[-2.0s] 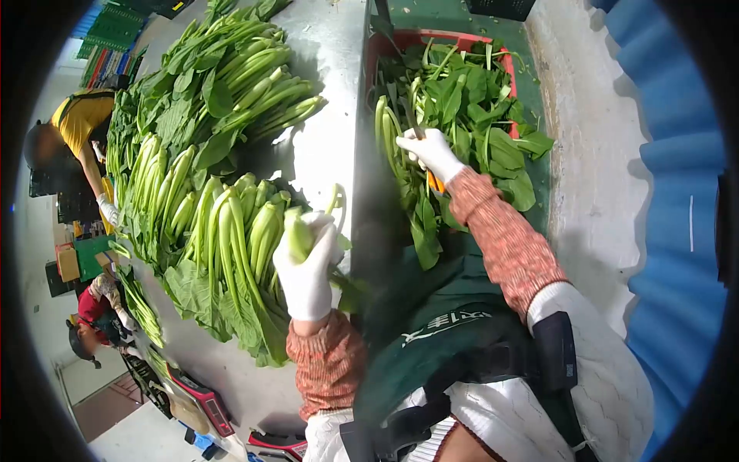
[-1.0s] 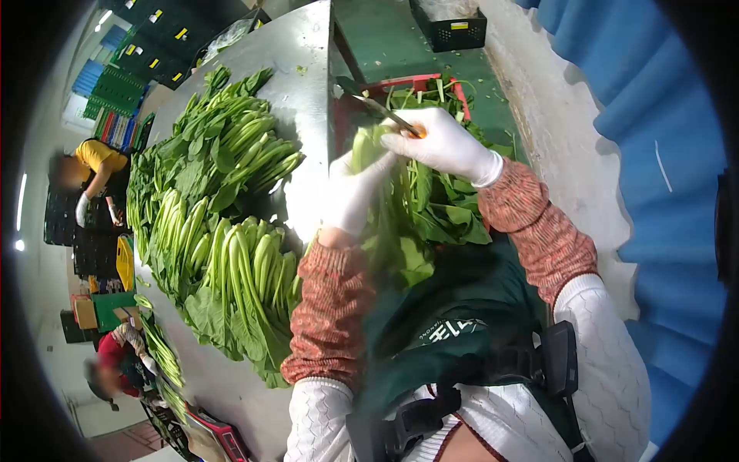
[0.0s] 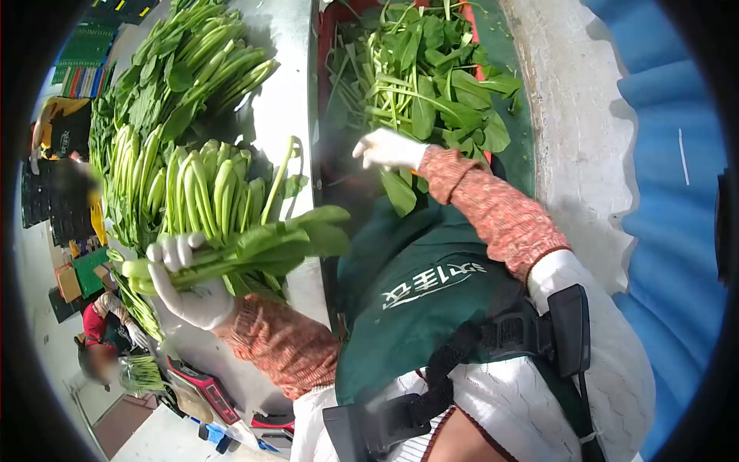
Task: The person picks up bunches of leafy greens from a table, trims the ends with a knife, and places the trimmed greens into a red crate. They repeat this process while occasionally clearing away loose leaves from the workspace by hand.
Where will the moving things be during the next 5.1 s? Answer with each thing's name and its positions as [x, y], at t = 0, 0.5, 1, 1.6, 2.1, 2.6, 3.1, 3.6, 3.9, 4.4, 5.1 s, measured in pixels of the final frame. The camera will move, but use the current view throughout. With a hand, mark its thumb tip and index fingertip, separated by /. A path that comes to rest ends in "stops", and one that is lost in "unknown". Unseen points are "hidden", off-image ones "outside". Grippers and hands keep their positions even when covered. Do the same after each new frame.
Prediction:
knife with orange handle: [413, 106] [397, 158] [199, 137] [185, 177] [275, 103] [450, 63] [398, 90] [402, 114] [376, 112] [379, 124] [321, 67]
bunch of leafy greens: [237, 254] [203, 312] [179, 396] [168, 271] [86, 284] [74, 256] [184, 295] [199, 327] [153, 322] [151, 339] [151, 339]
bunch of leafy greens: hidden hidden hidden hidden hidden hidden hidden hidden hidden [178, 188] [203, 160]
left hand: [153, 262]/[157, 265] [156, 335]/[157, 332] [181, 368]/[173, 369] [207, 239]/[177, 229] [207, 178]/[155, 154] [94, 155]/[101, 109] [152, 352]/[140, 330] [217, 373]/[215, 364] [157, 354]/[165, 336] [190, 180]/[164, 177] [236, 158]/[208, 117]
right hand: [370, 153]/[361, 155] [392, 158]/[382, 160] [190, 158]/[194, 147] [183, 204]/[196, 190] [272, 91]/[242, 65] [440, 61]/[444, 75] [393, 98]/[401, 109] [393, 122]/[397, 128] [365, 126]/[370, 129] [365, 134]/[367, 134] [317, 72]/[282, 37]

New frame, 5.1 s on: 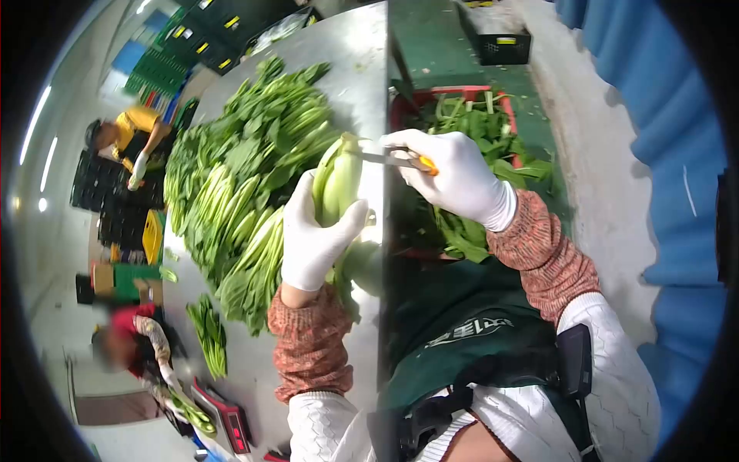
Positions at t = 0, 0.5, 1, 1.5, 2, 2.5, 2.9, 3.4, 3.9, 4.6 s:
knife with orange handle: [410, 163] [499, 138] [497, 132] [341, 204] [295, 226] [349, 210] [496, 143] [494, 113] [532, 114] [376, 153]
bunch of leafy greens: [338, 202] [434, 167] [363, 159] [207, 344] [274, 276] [289, 259] [424, 183] [443, 185] [431, 190] [385, 280]
large green leaf: hidden hidden hidden hidden hidden hidden hidden hidden [556, 244] [490, 264]
left hand: [362, 205]/[342, 178] [437, 154]/[421, 123] [307, 165]/[303, 133] [218, 322]/[208, 322] [288, 272]/[266, 254] [308, 263]/[283, 230] [438, 189]/[417, 146] [444, 161]/[435, 145] [444, 128]/[423, 105] [371, 201]/[381, 174]
right hand: [407, 165]/[390, 142] [491, 138]/[490, 141] [479, 131]/[483, 139] [336, 217]/[334, 209] [290, 247]/[289, 239] [355, 198]/[326, 178] [485, 139]/[477, 129] [471, 143]/[451, 126] [488, 100]/[492, 120] [380, 176]/[388, 171]

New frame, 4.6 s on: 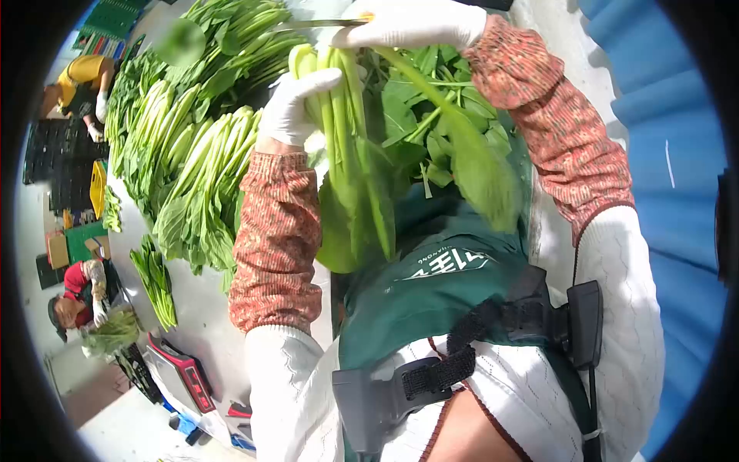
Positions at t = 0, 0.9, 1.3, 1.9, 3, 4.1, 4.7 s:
knife with orange handle: [344, 22] [441, 87] [430, 89] [338, 117] [426, 44] [345, 93] [368, 86]
bunch of leafy greens: [344, 156] [209, 282] [161, 267] stops
bunch of leafy greens: hidden hidden hidden [261, 169] [358, 53] [288, 174] [294, 214]
loose stalk with leaf: [296, 142] [296, 142] [296, 142] [296, 142] [296, 142] [296, 142] [356, 127]
large green leaf: [468, 139] [391, 133] [391, 133] [391, 133] hidden hidden hidden
left hand: [332, 73]/[344, 52] [184, 342]/[178, 333] [148, 317]/[160, 299] [278, 173]/[262, 166] [362, 58]/[372, 61] [290, 167]/[297, 161] [308, 206]/[300, 202]
right hand: [346, 43]/[354, 44] [433, 91]/[437, 97] [418, 93]/[421, 96] [329, 130]/[329, 132] [411, 47]/[400, 25] [340, 100]/[341, 94] [359, 91]/[364, 87]

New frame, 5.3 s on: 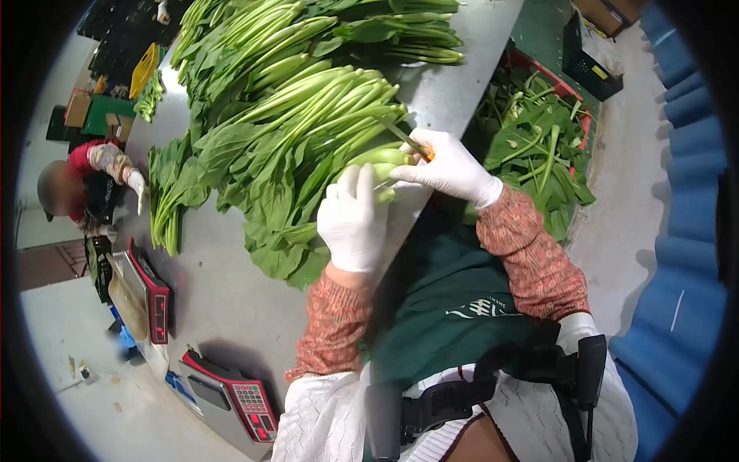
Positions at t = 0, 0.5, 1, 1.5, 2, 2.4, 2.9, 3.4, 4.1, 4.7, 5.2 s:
knife with orange handle: [413, 144] [485, 162] [598, 146] [638, 125] [635, 155] [595, 131] [519, 132] [374, 72] [461, 135] [452, 123] [477, 124]
bunch of leafy greens: [379, 185] [491, 152] [674, 154] [689, 194] [619, 131] [396, 128] [188, 196] [166, 177] [170, 173] stops
bunch of leafy greens: hidden hidden hidden hidden hidden hidden hidden hidden [431, 126] [242, 161] [294, 186]
cluster of outer stalks and leaves: hidden hidden hidden [582, 196] [616, 231] [556, 185] [556, 185] hidden hidden hidden hidden
left hand: [378, 198]/[369, 168] [433, 163]/[429, 139] [582, 128]/[586, 96] [609, 139]/[600, 102] [545, 90]/[539, 66] [228, 59]/[265, 31] [150, 252]/[163, 239] [141, 199]/[148, 197] [423, 136]/[419, 112] [281, 152]/[273, 126] [317, 169]/[314, 158]
right hand: [394, 173]/[407, 159] [491, 152]/[486, 121] [591, 137]/[586, 135] [623, 126]/[615, 112] [620, 164]/[621, 150] [580, 122]/[590, 105] [500, 132]/[501, 116] [364, 81]/[360, 67] [458, 134]/[453, 116] [444, 124]/[436, 109] [454, 145]/[459, 148]

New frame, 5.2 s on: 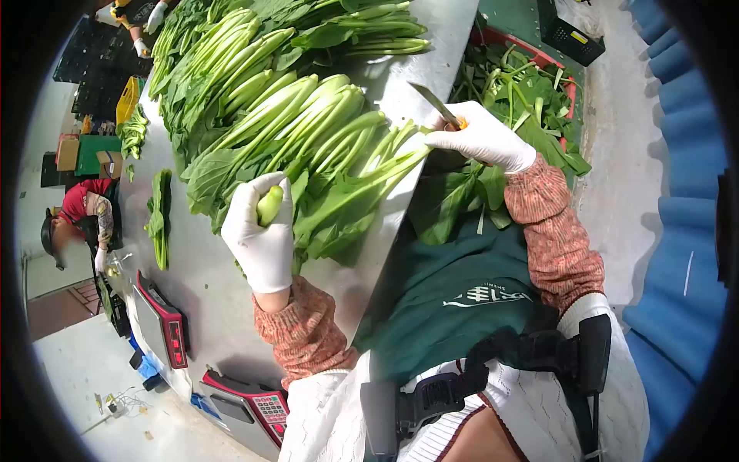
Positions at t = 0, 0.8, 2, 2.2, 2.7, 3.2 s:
knife with orange handle: [445, 113] [464, 108] [408, 146] [403, 145] [466, 103] [434, 107]
bunch of leafy greens: [269, 208] [302, 183] [347, 148] [356, 147] [320, 153] [222, 224]
left hand: [288, 187]/[282, 178] [315, 187]/[310, 168] [346, 154]/[333, 135] [349, 157]/[339, 141] [319, 152]/[304, 140] [103, 283]/[102, 234]
right hand: [423, 139]/[430, 140] [451, 112]/[447, 105] [412, 146]/[403, 119] [413, 147]/[407, 119] [452, 100]/[451, 96] [415, 112]/[409, 106]

